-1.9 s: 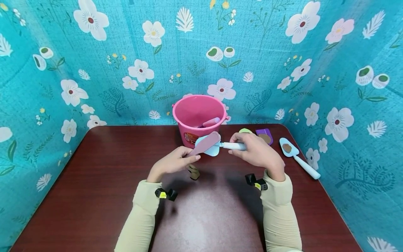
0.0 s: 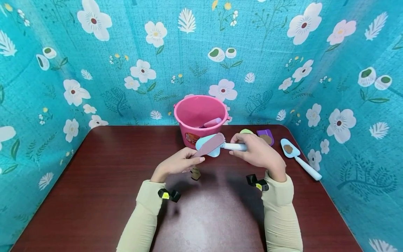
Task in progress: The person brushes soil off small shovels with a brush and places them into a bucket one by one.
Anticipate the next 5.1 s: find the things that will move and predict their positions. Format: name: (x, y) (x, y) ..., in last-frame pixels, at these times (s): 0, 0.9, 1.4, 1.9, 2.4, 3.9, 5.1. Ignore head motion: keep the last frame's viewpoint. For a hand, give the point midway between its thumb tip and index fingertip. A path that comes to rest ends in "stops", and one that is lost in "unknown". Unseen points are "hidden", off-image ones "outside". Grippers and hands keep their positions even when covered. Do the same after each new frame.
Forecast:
mauve pink brush: (208, 146) (193, 139) (194, 137) (207, 144) (201, 142) (201, 142) (207, 144)
left hand: (203, 164) (190, 157) (190, 157) (201, 162) stops

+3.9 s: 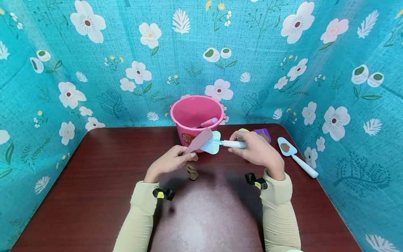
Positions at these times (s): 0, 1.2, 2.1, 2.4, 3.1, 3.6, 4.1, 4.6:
mauve pink brush: (198, 142) (204, 144) (191, 140) (197, 142) (198, 142) (190, 139) (201, 143) (196, 142)
left hand: (199, 159) (198, 162) (188, 158) (196, 160) (198, 160) (187, 157) (198, 162) (195, 160)

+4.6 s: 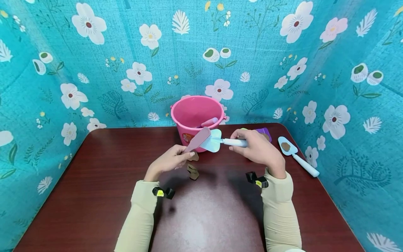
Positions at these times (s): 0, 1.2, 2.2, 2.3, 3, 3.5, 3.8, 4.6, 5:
mauve pink brush: (196, 141) (201, 142) (171, 132) (169, 132) (167, 130) (170, 131) (171, 132) (176, 133) (180, 135)
light blue shovel with pale handle: (222, 141) (219, 141) (217, 123) (213, 113) (201, 114) (202, 121) stops
left hand: (196, 159) (200, 160) (172, 149) (170, 148) (168, 146) (172, 148) (174, 148) (176, 151) (179, 152)
right hand: (234, 147) (231, 147) (227, 128) (223, 120) (209, 115) (208, 120) (211, 120) (243, 105) (252, 144)

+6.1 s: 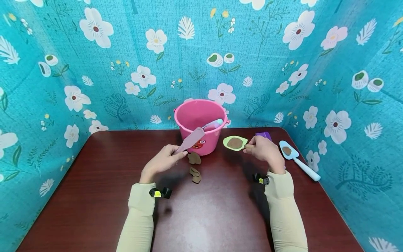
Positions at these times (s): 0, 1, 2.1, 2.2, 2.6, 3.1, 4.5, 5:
mauve pink brush: (190, 141) (209, 153) (213, 151) (213, 152) (206, 151) (201, 146) (203, 149) (198, 148)
green shovel with wooden handle: (244, 146) (225, 151) (226, 151) (228, 149) stops
left hand: (188, 158) (204, 168) (207, 167) (207, 168) (200, 166) (198, 164) (198, 164) (192, 163)
right hand: (251, 151) (233, 154) stops

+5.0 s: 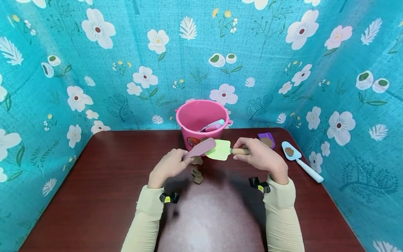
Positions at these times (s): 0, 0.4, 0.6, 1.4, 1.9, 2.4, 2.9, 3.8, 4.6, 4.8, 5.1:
mauve pink brush: (200, 149) (196, 148) (194, 146) (209, 149) (202, 148) (201, 146) (213, 152) (203, 147) (203, 145) (197, 143) (192, 139)
left hand: (193, 164) (189, 163) (187, 162) (203, 166) (198, 164) (197, 164) (208, 169) (197, 164) (199, 163) (195, 161) (192, 156)
right hand: (238, 155) (239, 155) (239, 156) (237, 156) (239, 155) (237, 154) (237, 154) (229, 151) (234, 153) (236, 152) (235, 150)

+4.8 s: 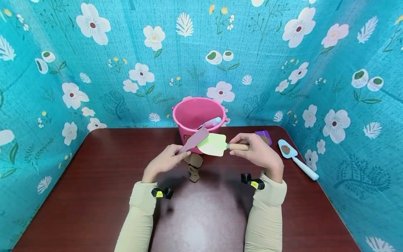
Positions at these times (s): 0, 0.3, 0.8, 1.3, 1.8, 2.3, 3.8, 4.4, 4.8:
mauve pink brush: (193, 141) (188, 136) (201, 144) (195, 141) (187, 138) (201, 143) (197, 143) (181, 139) (182, 136)
green shovel with wooden handle: (225, 146) (224, 144) (213, 144) (215, 143) (220, 141) (216, 142) (216, 144) (220, 147) (214, 148)
left hand: (191, 158) (189, 154) (197, 160) (191, 158) (185, 156) (196, 160) (191, 160) (177, 155) (179, 154)
right hand: (232, 150) (231, 148) (218, 148) (221, 147) (226, 145) (221, 146) (221, 148) (226, 150) (223, 151)

